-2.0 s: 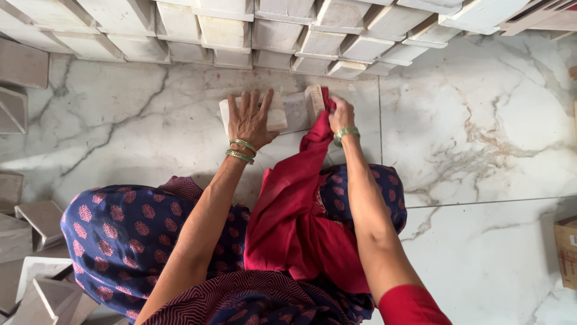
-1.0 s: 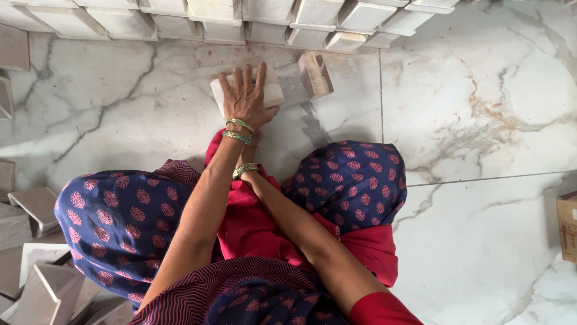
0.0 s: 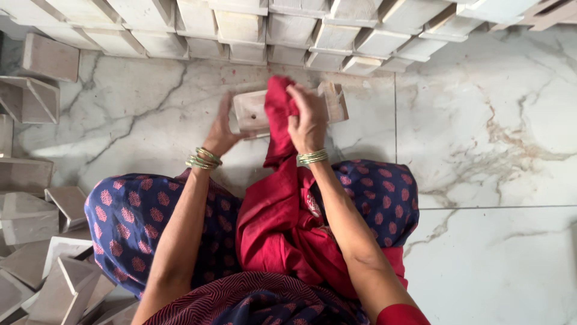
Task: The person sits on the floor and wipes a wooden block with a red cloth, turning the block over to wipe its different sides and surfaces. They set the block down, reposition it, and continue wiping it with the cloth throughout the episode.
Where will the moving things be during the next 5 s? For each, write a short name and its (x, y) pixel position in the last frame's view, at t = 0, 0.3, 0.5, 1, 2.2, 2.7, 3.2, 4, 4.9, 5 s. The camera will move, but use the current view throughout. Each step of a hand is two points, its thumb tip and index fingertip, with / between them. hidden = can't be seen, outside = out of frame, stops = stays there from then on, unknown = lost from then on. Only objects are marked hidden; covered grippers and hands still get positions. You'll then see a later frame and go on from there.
red cloth: (279, 185) (271, 190) (271, 186) (269, 192) (280, 181) (280, 180) (284, 181) (272, 191) (273, 197) (270, 194)
left hand: (259, 135)/(229, 89) (254, 120)/(239, 91) (259, 131)/(240, 93) (260, 127)/(238, 94) (260, 131)/(252, 107) (259, 131)/(252, 112) (262, 131)/(253, 107) (264, 127)/(238, 95) (262, 136)/(240, 94) (260, 125)/(241, 92)
right hand: (293, 115)/(289, 88) (247, 119)/(237, 97) (273, 109)/(263, 91) (243, 104)/(236, 89) (246, 85)/(242, 82) (233, 87)/(225, 82) (265, 87)/(258, 75) (263, 131)/(251, 111) (271, 133)/(269, 123) (258, 139)/(252, 126)

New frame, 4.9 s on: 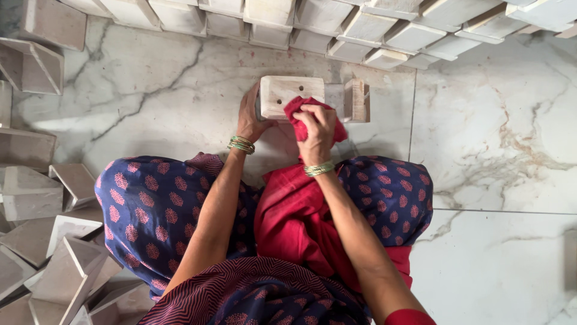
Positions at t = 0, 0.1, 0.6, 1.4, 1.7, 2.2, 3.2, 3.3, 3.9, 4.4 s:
red cloth: (290, 190) (288, 187) (298, 185) (301, 191) (297, 184) (295, 182) (297, 179) (295, 185) (297, 185) (305, 175)
left hand: (279, 125)/(260, 80) (278, 114)/(262, 77) (276, 125)/(260, 78) (268, 118)/(257, 79) (298, 97)/(293, 73) (303, 88)/(298, 71) stops
right hand: (293, 124)/(293, 114) (279, 128)/(275, 115) (335, 125)/(334, 107) (336, 140)/(329, 117) (335, 119)/(331, 95) (320, 107)/(317, 90) (329, 106)/(334, 87) (329, 118)/(333, 100) (326, 119)/(321, 107) (364, 89)/(357, 71)

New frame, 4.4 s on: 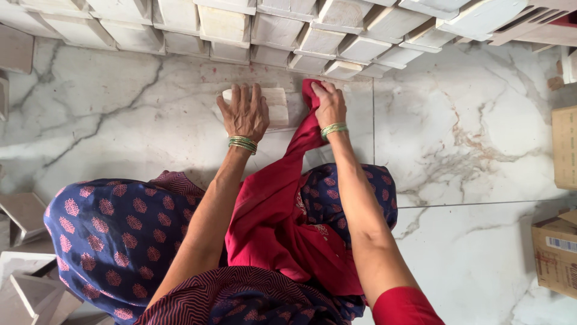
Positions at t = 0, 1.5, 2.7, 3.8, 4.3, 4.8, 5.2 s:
pale wooden U-shaped block: (277, 108) (276, 106) (278, 120) (276, 115) (279, 118) stops
red cloth: (275, 185) (275, 191) (280, 192) (277, 190) (270, 204) (276, 195) (280, 190)
left hand: (262, 100)/(254, 84) (261, 99)/(249, 84) (278, 105)/(261, 75) (273, 102)/(257, 75) (274, 102)/(255, 80) stops
right hand: (325, 99)/(316, 82) (329, 125)/(334, 122) (303, 102)/(300, 99) (287, 94)/(273, 89) (289, 148)/(283, 135) (317, 136)/(312, 127) (350, 125)/(344, 112)

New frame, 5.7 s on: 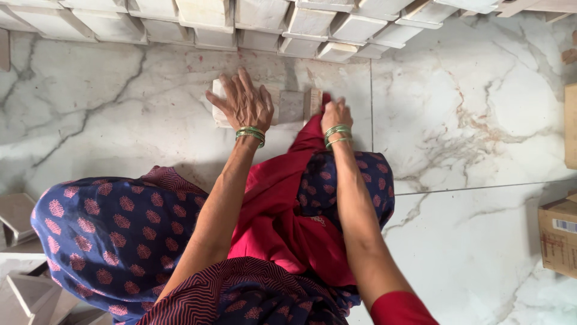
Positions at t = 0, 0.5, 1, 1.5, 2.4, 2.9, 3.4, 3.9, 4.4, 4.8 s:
red cloth: (275, 181) (274, 177) (251, 183) (254, 186) (253, 187) (246, 183) (248, 187) (252, 186) (253, 186) (257, 190)
left hand: (263, 90)/(241, 70) (279, 110)/(257, 85) (221, 111)/(218, 74) (260, 104)/(269, 79) (230, 106)/(233, 76) (181, 88)/(178, 69) (206, 124)/(203, 115) (201, 99)/(203, 88) (203, 109)/(201, 91) (246, 118)/(253, 89)
right hand: (332, 110)/(331, 108) (317, 127)/(315, 111) (296, 115)/(313, 98) (307, 113)/(318, 97) (306, 111)/(321, 95) (305, 99)/(325, 89) (303, 98)/(317, 81) stops

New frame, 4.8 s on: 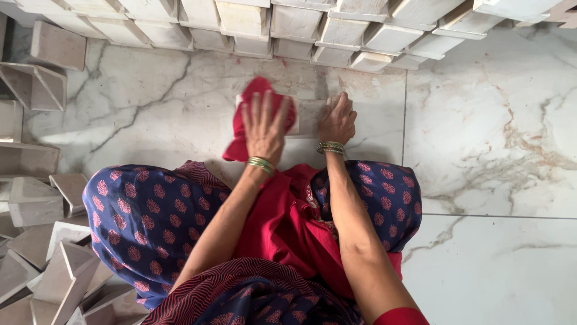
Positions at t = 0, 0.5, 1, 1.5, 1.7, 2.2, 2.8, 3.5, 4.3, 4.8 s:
red cloth: (277, 191) (281, 199) (282, 195) (274, 190) (274, 196) (280, 189) (271, 190) (270, 193) (261, 194) (262, 201)
left hand: (273, 122)/(281, 95) (279, 141)/(287, 117) (285, 118)/(291, 90) (238, 120)/(233, 95) (227, 141)/(219, 115) (250, 124)/(226, 83) (260, 128)/(238, 85) (261, 129)/(240, 94) (262, 125)/(244, 93) (264, 126)/(239, 90)
right hand: (327, 107)/(344, 92) (327, 108)/(344, 92) (326, 107)/(344, 92) (327, 108)/(344, 93) (326, 104)/(346, 93) (292, 111)/(297, 92) (254, 106)/(252, 82) (272, 109)/(269, 90) (247, 123)/(234, 105) (263, 134)/(252, 120)

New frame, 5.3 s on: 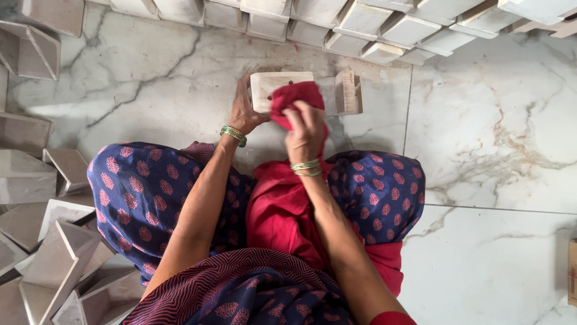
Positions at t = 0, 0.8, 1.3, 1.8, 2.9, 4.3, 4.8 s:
red cloth: (279, 185) (276, 173) (283, 174) (301, 173) (294, 183) (299, 179) (300, 175)
left hand: (277, 114)/(252, 73) (275, 115)/(250, 75) (276, 116)/(253, 75) (287, 88)/(271, 67) (289, 83)/(280, 73) (307, 91)/(288, 72) (304, 88)/(285, 67)
right hand: (295, 122)/(286, 109) (256, 75)/(251, 64) (277, 79)/(273, 66) (328, 86)/(327, 69) (325, 125)/(324, 114) (342, 123)/(345, 104) (343, 104)/(348, 83)

